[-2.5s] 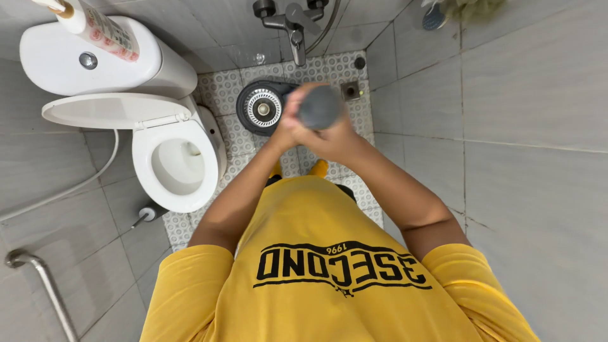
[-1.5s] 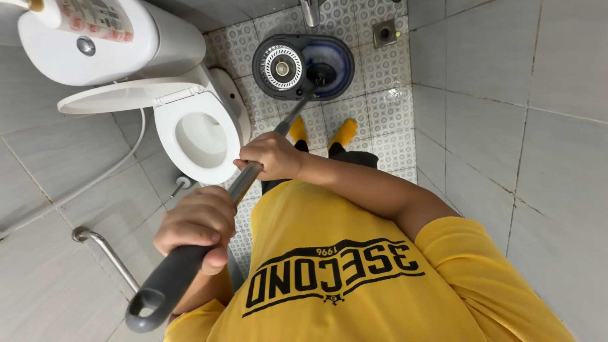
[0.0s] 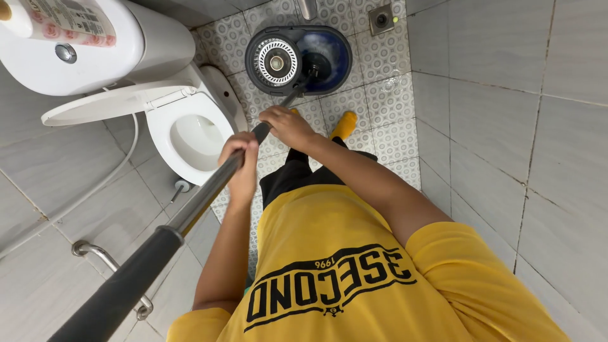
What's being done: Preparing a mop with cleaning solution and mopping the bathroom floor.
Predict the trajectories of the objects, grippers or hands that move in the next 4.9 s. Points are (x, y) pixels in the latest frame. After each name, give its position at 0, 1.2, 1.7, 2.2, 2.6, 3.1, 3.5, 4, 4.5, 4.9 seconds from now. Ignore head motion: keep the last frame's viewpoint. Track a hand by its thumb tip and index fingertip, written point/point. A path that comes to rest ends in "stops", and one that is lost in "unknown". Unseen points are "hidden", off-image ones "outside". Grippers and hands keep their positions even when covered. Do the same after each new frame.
spin mop with grey metal handle: (245, 150) (263, 145) (254, 141) (255, 139) (251, 135) (255, 132) (253, 141) (256, 139) (257, 140) (258, 154)
left hand: (259, 144)/(252, 150) (263, 188)/(250, 179) (269, 128)/(261, 130) (280, 148)/(272, 139) (270, 127)/(257, 125) (279, 119)/(271, 118) (280, 149)/(269, 139) (281, 132)/(269, 133) (281, 128)/(273, 132) (284, 150)/(270, 150)
right hand: (271, 129)/(261, 117) (267, 141)/(264, 126) (277, 120)/(272, 109) (278, 118)/(275, 105) (281, 114)/(273, 99) (283, 110)/(278, 99) (275, 118)/(273, 103) (275, 114)/(277, 102) (274, 123)/(272, 113) (281, 127)/(279, 120)

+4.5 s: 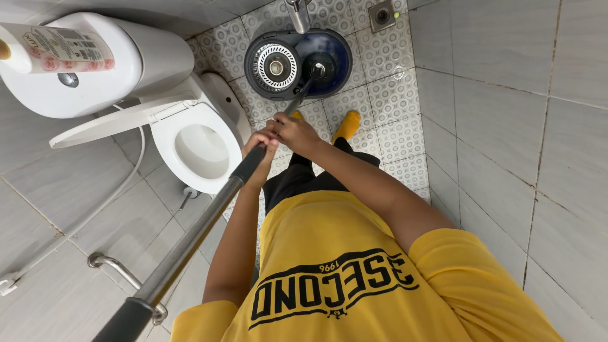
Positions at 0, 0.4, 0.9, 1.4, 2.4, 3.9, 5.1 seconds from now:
spin mop with grey metal handle: (256, 156) (256, 170) (262, 154) (261, 162) (266, 169) (269, 173) (267, 192)
left hand: (279, 143)/(271, 147) (282, 168)/(267, 169) (286, 142)/(275, 146) (286, 155)/(273, 157) (294, 167)/(279, 167) (262, 243)/(250, 234) (254, 228)/(257, 229)
right hand: (273, 137)/(269, 127) (279, 141)/(276, 134) (286, 128)/(281, 120) (283, 134)/(280, 127) (287, 138)/(281, 129) (291, 114)/(289, 121) (280, 142)/(279, 145)

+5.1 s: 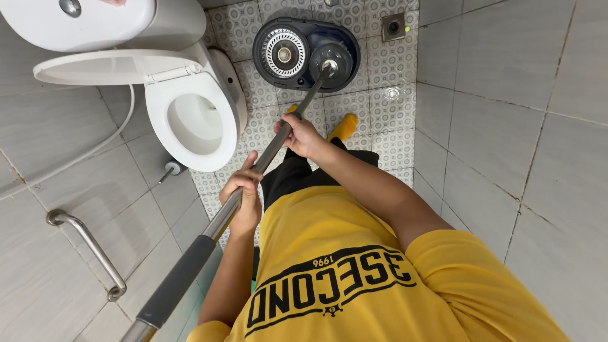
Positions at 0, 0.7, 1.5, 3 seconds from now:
spin mop with grey metal handle: (266, 158) (267, 173) (242, 190) (234, 191)
left hand: (253, 181)/(254, 186) (250, 230)/(253, 230) (210, 243)/(215, 244) (202, 249)/(205, 248)
right hand: (284, 115)/(283, 118) (278, 127)/(276, 129) (265, 142)/(264, 145) (260, 143)/(258, 146)

